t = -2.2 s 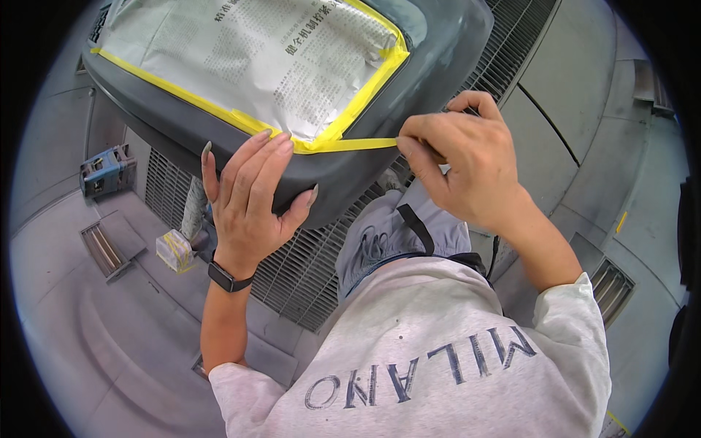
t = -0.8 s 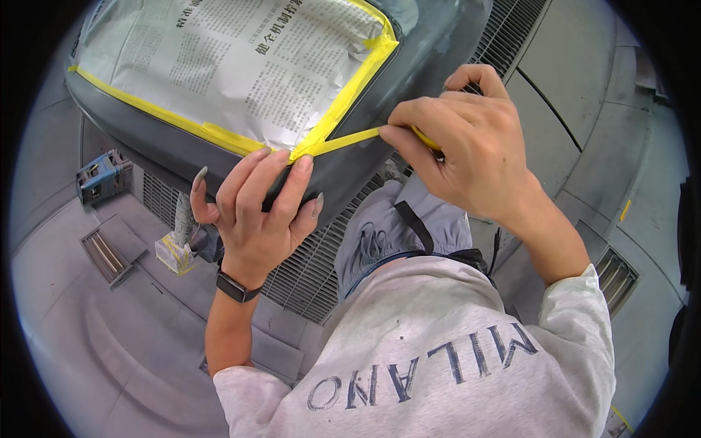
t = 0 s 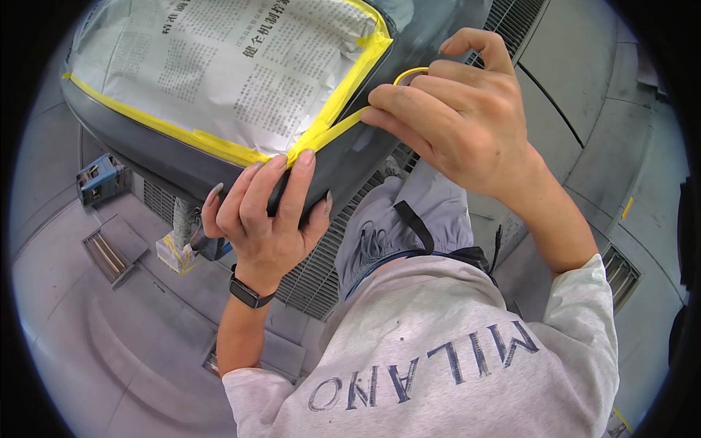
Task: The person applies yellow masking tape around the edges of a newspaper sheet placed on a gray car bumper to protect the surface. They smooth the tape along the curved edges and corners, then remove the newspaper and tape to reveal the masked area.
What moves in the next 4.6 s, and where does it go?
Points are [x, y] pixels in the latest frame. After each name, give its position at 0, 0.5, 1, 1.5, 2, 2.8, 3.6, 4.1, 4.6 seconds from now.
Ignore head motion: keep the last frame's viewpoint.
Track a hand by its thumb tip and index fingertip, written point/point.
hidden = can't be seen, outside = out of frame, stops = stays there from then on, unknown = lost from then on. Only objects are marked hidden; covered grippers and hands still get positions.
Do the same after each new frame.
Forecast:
roll of yellow masking tape: [414, 82] [407, 70] [402, 63] [426, 33] [448, 8] [451, 8] outside [440, 2] outside
left hand: [320, 195]/[300, 158] [322, 192]/[306, 163] [329, 183]/[315, 148] [330, 181]/[315, 146] [332, 194]/[297, 157] [342, 189]/[312, 149] [374, 169]/[340, 120] [400, 133]/[379, 80] [390, 140]/[368, 87]
right hand: [369, 119]/[382, 101] [365, 112]/[375, 93] [381, 96]/[366, 83] [412, 14]/outside [407, 11]/[415, 3] [420, 16]/[427, 14] [421, 20]/[427, 13] [415, 27]/[417, 16] [410, 36]/[403, 14]

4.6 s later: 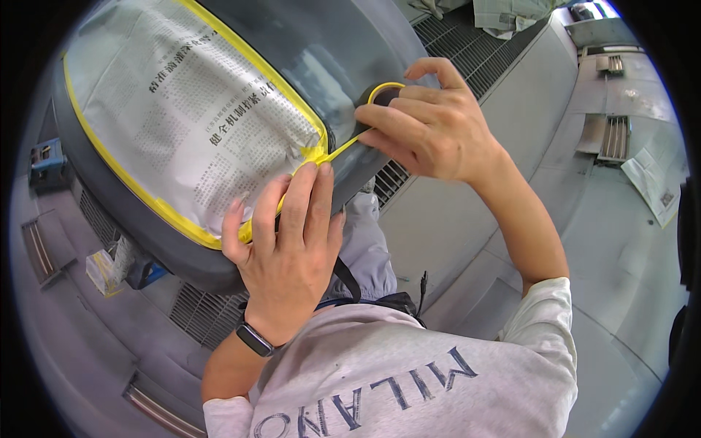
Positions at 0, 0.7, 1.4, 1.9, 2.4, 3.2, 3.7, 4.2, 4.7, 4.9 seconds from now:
roll of yellow masking tape: [388, 101] [358, 34] [351, 24] [330, 23] [319, 21] [300, 25] [286, 31] hidden hidden hidden
left hand: [329, 216]/[322, 173] [363, 202]/[315, 182] [374, 181]/[325, 167] [368, 192]/[322, 167] [370, 191]/[323, 159] [391, 179]/[345, 159] [399, 163]/[344, 147] [400, 182]/[342, 172] [398, 173]/[343, 161] [399, 172]/[345, 161]
right hand: [366, 136]/[367, 117] [350, 77]/[357, 58] [348, 65]/[360, 52] [336, 57]/[353, 48] [336, 55]/[352, 50] [326, 56]/[331, 52] [321, 54]/[326, 47] [311, 80]/[317, 57] [301, 80]/[303, 62] [288, 82]/[289, 67]

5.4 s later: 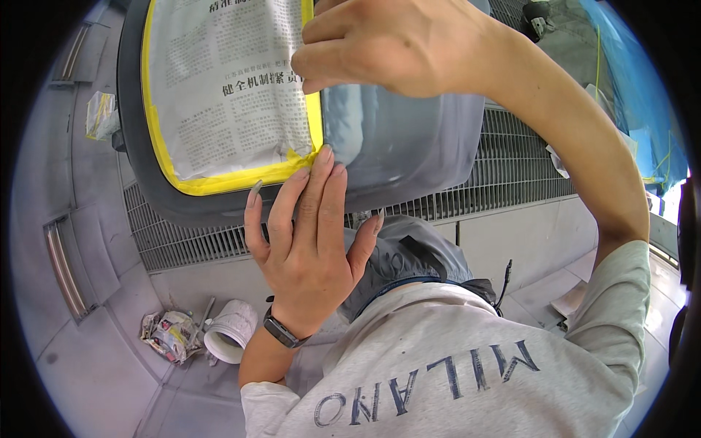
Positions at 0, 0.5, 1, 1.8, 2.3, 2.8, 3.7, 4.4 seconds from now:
roll of yellow masking tape: hidden hidden [387, 2] [359, 136] [346, 159] [358, 169] [373, 106] [464, 177]
left hand: [370, 212]/[335, 171] [384, 198]/[333, 145] [393, 200]/[345, 147] [318, 212]/[302, 167] [253, 219]/[243, 180] [215, 220]/[236, 191] [191, 156]/[210, 112] [278, 168]/[253, 109]
right hand: [327, 76]/[326, 63] [341, 72]/[346, 65] [370, 19]/[369, 4] [364, 179]/[351, 166] [343, 199]/[337, 192] [339, 193]/[336, 194] [328, 151]/[342, 110] [456, 205]/[455, 197]

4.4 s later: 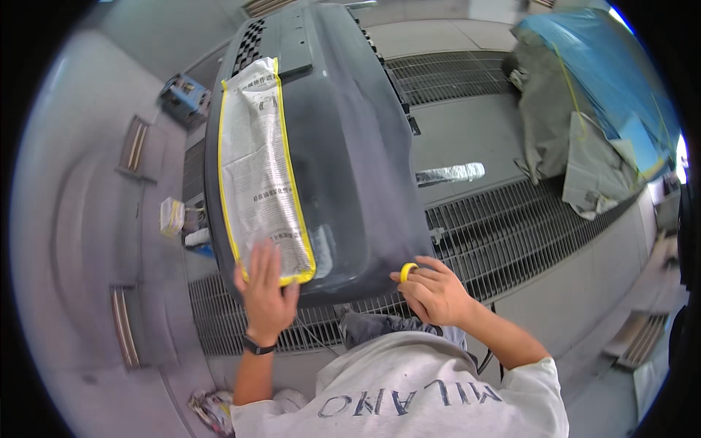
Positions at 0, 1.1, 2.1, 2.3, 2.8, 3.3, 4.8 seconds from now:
roll of yellow masking tape: [409, 273] [523, 183] [483, 92] [445, 67] [396, 62] hidden [484, 138]
left hand: [292, 280]/[274, 249] [297, 102]/[264, 100] [239, 98]/[218, 112] [240, 100]/[217, 117] [242, 106]/[222, 110] [240, 100]/[215, 102] unknown
right hand: [408, 293]/[402, 288] [523, 196]/[523, 188] [489, 100]/[483, 96] [452, 75]/[446, 71] [405, 64]/[400, 64] [393, 69]/[386, 70] [490, 131]/[488, 138]

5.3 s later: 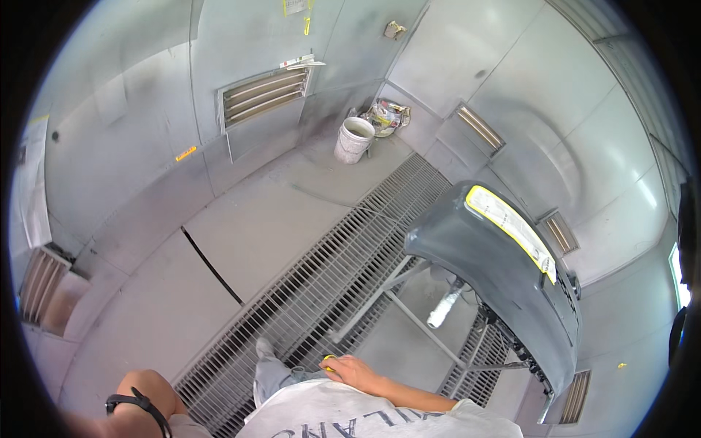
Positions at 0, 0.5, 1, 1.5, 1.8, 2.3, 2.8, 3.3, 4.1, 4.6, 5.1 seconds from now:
roll of yellow masking tape: [329, 362] [276, 282] [275, 149] outside outside outside outside outside hidden hidden hidden
tape-edged newspaper sheet with a photo: [296, 5] [296, 5] [296, 5] [296, 5] [296, 5] [296, 5] outside outside outside outside outside
right hand: [327, 374]/[326, 365] [271, 291]/[271, 282] [272, 153]/[269, 147] outside outside outside outside outside outside outside unknown

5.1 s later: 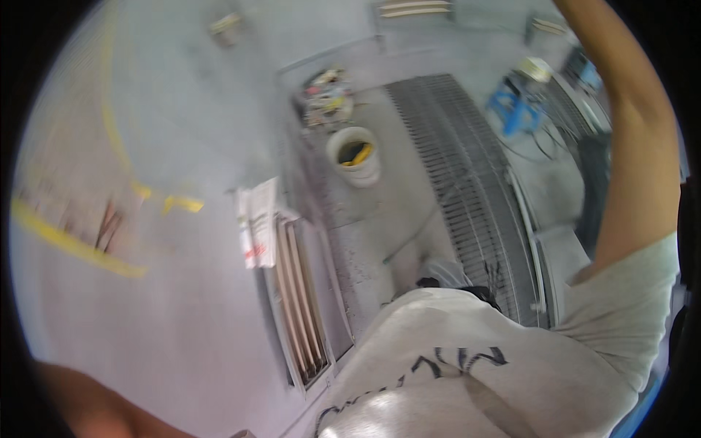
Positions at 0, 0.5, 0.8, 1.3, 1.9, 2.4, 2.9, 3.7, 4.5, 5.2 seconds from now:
roll of yellow masking tape: hidden [531, 4] [564, 47] [599, 58] [629, 98] hidden hidden [660, 156] [660, 153] hidden
tape-edged newspaper sheet with a photo: [169, 35] outside [453, 48] [543, 59] [577, 100] [628, 137] [672, 149] [649, 199] [643, 186] [652, 191]

